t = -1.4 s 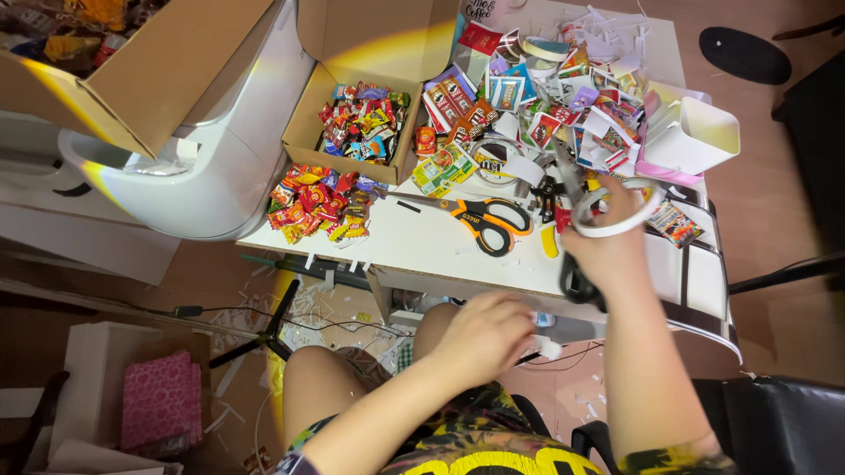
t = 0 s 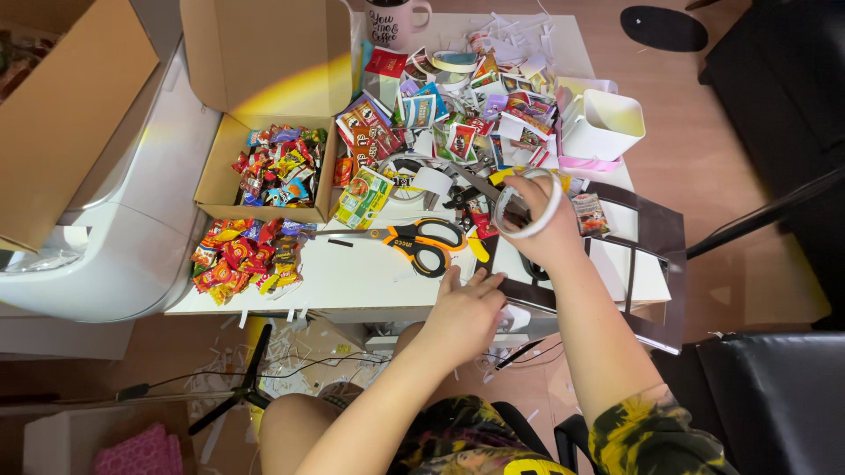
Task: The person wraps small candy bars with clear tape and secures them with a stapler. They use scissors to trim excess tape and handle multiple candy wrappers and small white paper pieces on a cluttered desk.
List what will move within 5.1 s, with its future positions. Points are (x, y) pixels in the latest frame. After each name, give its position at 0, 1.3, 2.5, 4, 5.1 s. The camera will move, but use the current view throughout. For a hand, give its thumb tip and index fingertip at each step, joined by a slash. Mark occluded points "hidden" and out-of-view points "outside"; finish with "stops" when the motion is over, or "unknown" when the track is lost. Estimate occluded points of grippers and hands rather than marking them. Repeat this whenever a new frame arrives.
roll of white tape: (527, 203) (473, 316) (454, 345) (458, 331) (416, 339)
orange paper snack wrapper with white back: (514, 318) (383, 331) (373, 363) (382, 370) (355, 357)
left hand: (500, 314)/(500, 305) (390, 339)/(391, 332) (366, 381)/(372, 355) (386, 379)/(386, 353) (368, 370)/(367, 363)
right hand: (505, 222)/(508, 182) (408, 360)/(418, 325) (388, 376)/(395, 355) (398, 357)/(403, 326) (372, 368)/(371, 359)

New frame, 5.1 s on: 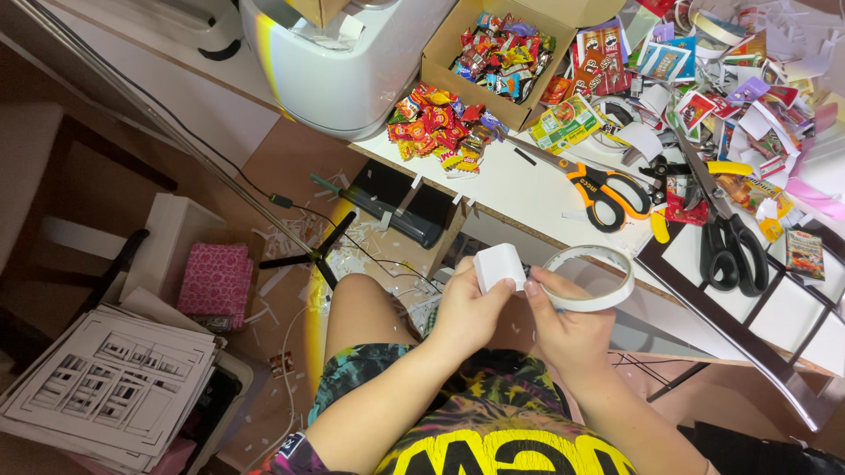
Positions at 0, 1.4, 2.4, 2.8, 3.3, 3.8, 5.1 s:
roll of white tape: (586, 278) (545, 190) stops
orange paper snack wrapper with white back: (499, 268) (485, 297) (482, 279) (468, 267) (461, 256) (460, 225) (459, 237)
orange and black scissors: (588, 181) (588, 181) (588, 181) (584, 180) (626, 178) (521, 296) (504, 312)
left hand: (511, 284)/(504, 279) (489, 296)/(492, 288) (481, 289)/(489, 268) (473, 281)/(476, 254) (466, 271)/(456, 234) (468, 244)/(451, 204) (468, 254)/(454, 216)
right hand: (529, 283)/(532, 274) (518, 265)/(499, 270) (566, 253)/(532, 240) (616, 213)/(597, 181) (633, 219)/(652, 165) (520, 333)/(494, 285) (498, 346)/(487, 307)

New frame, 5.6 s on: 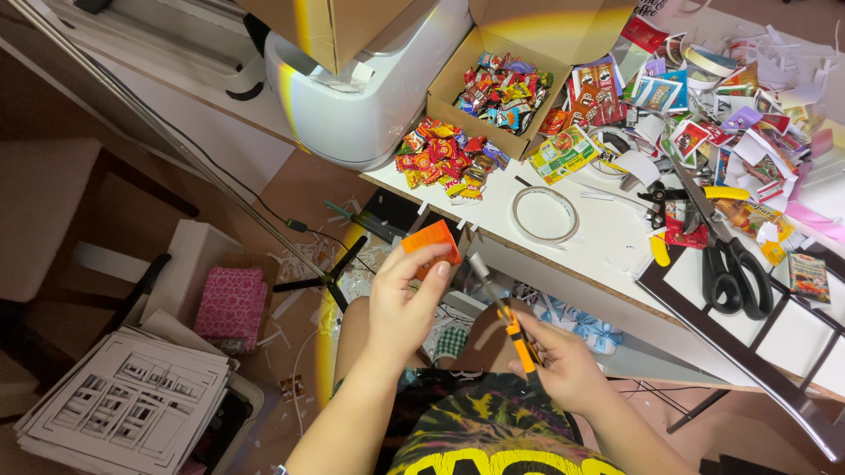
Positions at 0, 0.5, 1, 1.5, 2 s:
orange paper snack wrapper with white back: (432, 245) (439, 257) (416, 235) (425, 241) (450, 267)
orange and black scissors: (515, 330) (519, 321) (598, 233) (599, 223) (599, 223)
small white tape offcut: (478, 265) (464, 285) (446, 274) (483, 300) (516, 296)
left hand: (444, 264)/(449, 250) (448, 266)/(452, 272) (434, 257)/(426, 234) (485, 302)/(441, 237) (444, 287)/(465, 273)
right hand: (510, 364)/(510, 313) (520, 352)/(523, 302) (603, 271)/(611, 240) (527, 303)/(504, 312) (532, 298)/(523, 299)

